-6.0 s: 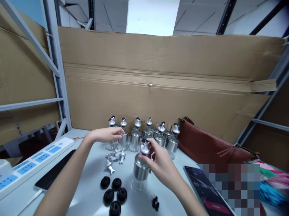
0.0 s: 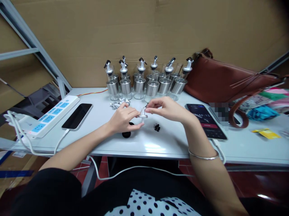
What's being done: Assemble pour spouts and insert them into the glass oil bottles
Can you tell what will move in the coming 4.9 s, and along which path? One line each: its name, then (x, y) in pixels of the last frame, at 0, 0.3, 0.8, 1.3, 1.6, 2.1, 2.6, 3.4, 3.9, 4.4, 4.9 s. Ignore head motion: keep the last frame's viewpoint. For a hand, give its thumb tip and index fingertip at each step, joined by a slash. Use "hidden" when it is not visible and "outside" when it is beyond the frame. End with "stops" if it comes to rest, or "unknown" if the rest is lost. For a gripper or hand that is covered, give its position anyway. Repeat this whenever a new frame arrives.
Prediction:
silver pour spout body: (143, 115) (143, 115) (143, 115) (143, 115) (143, 115) (143, 115) (143, 115) (143, 114) (143, 114) (143, 115) (151, 101)
small black spout cap: hidden (157, 126) (155, 118) (147, 107) (147, 107) (147, 107) (146, 108) (146, 107) (146, 106) (145, 108) hidden
left hand: (143, 123)/(139, 117) (143, 124)/(140, 117) (143, 124)/(140, 118) (143, 124)/(140, 118) (142, 124)/(140, 118) (143, 124)/(139, 118) (143, 124)/(140, 118) (142, 123)/(141, 116) (142, 124)/(141, 116) (142, 125)/(142, 117) (137, 118)/(134, 120)
right hand: (145, 111)/(147, 114) (160, 125)/(157, 125) (159, 118)/(155, 119) (149, 106)/(144, 106) (147, 108)/(148, 107) (146, 111)/(146, 105) (145, 108)/(147, 109) (146, 104)/(141, 110) (146, 103)/(142, 111) (146, 107)/(143, 111) (152, 90)/(151, 98)

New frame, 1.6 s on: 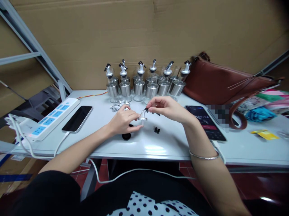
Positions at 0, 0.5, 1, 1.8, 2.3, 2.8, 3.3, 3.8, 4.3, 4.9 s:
silver pour spout body: (143, 117) (143, 117) (143, 117) (143, 116) (143, 116) (143, 117) (151, 104) (149, 102) (148, 104) (146, 111)
round black ribbed stopper: (131, 128) (131, 128) (131, 128) (131, 128) (131, 128) (131, 128) (131, 128) (131, 128) (131, 128) (131, 116)
left hand: (142, 126)/(140, 120) (143, 126)/(139, 120) (143, 126)/(140, 120) (142, 126)/(141, 118) (142, 126)/(141, 118) (142, 127)/(142, 119) (137, 120)/(134, 122) (141, 125)/(130, 125) (141, 124)/(130, 124) (131, 105)/(125, 115)
right hand: (146, 110)/(148, 110) (146, 113)/(146, 107) (145, 111)/(147, 111) (146, 107)/(141, 112) (145, 106)/(142, 113) (146, 110)/(142, 113) (151, 93)/(151, 100) (151, 93)/(150, 100) (151, 93)/(150, 100) (147, 101)/(143, 109)

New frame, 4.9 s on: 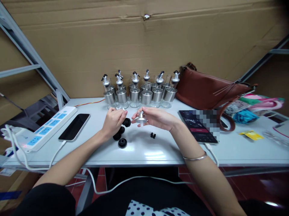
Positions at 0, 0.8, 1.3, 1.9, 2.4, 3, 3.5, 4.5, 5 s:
silver pour spout body: (141, 118) (140, 112) (141, 103) (138, 109) (140, 110) (139, 110) (137, 110) (135, 112) (135, 117)
round black ribbed stopper: (127, 122) (134, 117) (133, 111) (134, 113) (134, 114) (133, 113) (133, 112) (132, 114) (132, 119)
left hand: (127, 112)/(122, 121) (133, 117)/(134, 115) (129, 115)/(129, 112) (129, 116)/(130, 111) (129, 118)/(130, 111) (131, 115)/(130, 112) (131, 115)/(131, 112) (133, 118)/(130, 121) (132, 123)/(130, 126)
right hand: (141, 108)/(138, 116) (142, 103)/(139, 109) (147, 99)/(143, 101) (144, 104)/(141, 104) (146, 108)/(142, 105) (145, 109)/(140, 106) (137, 108)/(135, 108) (134, 118)/(132, 112) (135, 122)/(129, 117)

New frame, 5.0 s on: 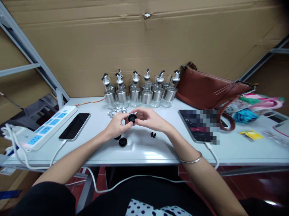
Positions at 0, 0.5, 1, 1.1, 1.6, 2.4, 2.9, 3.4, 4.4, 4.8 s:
silver pour spout body: (135, 116) (136, 117) (136, 118) (136, 118) (134, 112) (129, 112) (124, 113) (124, 113) (130, 119) (130, 120)
round black ribbed stopper: (132, 118) (133, 120) (133, 120) (133, 120) (134, 115) (132, 117) (124, 119) (124, 119) (127, 124) (127, 124)
thin black spout lever: hidden hidden hidden hidden hidden hidden hidden (147, 116) (134, 110) (134, 112)
left hand: (133, 122)/(130, 125) (132, 124)/(129, 126) (132, 124)/(129, 127) (132, 124)/(129, 127) (134, 119)/(130, 120) (128, 108)/(127, 110) (124, 107)/(124, 110) (126, 108)/(125, 110) (132, 114)/(131, 114) (132, 114)/(132, 115)
right hand: (135, 122)/(129, 116) (136, 125)/(133, 119) (136, 124)/(135, 121) (136, 124)/(135, 120) (133, 118)/(134, 114) (132, 119)/(134, 114) (145, 120)/(141, 118) (149, 117)/(145, 119) (136, 110)/(132, 109) (133, 113)/(130, 113)

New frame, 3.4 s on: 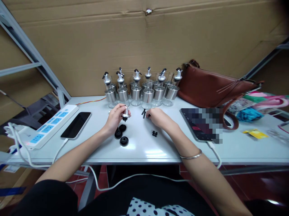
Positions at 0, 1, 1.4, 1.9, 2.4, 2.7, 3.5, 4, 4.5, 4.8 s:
silver pour spout body: (126, 112) (131, 118) (131, 119) (131, 118) (130, 118) (130, 117) (132, 117) (131, 115) (131, 117) (133, 117)
round black ribbed stopper: (125, 118) (128, 123) (129, 123) (128, 123) (128, 123) (128, 122) (130, 123) (130, 121) (131, 122) (133, 123)
thin black spout lever: (148, 115) (135, 109) (135, 111) stops
left hand: (127, 107)/(126, 109) (133, 112)/(132, 113) (133, 112)/(133, 114) (133, 112)/(132, 113) (133, 112)/(132, 114) (133, 111)/(132, 113) (133, 110)/(130, 113) (132, 109)/(128, 112) (133, 110)/(130, 111) (132, 110)/(131, 111)
right hand: (151, 116)/(146, 118) (137, 109)/(133, 108) (134, 112)/(131, 111) (135, 111)/(131, 110) (134, 111)/(130, 111) (134, 111)/(130, 110) (135, 110)/(133, 111) (131, 116)/(130, 110) (133, 113)/(133, 113) (134, 112)/(132, 112)

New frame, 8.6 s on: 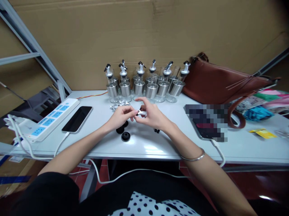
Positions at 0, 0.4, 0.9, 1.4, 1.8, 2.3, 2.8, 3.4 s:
right hand: (134, 118)/(133, 102) (134, 118)/(133, 103) (134, 118)/(133, 104) (133, 117)/(135, 100) (134, 119)/(133, 102) (133, 118)/(133, 103) (133, 120)/(132, 107) (133, 114)/(136, 108)

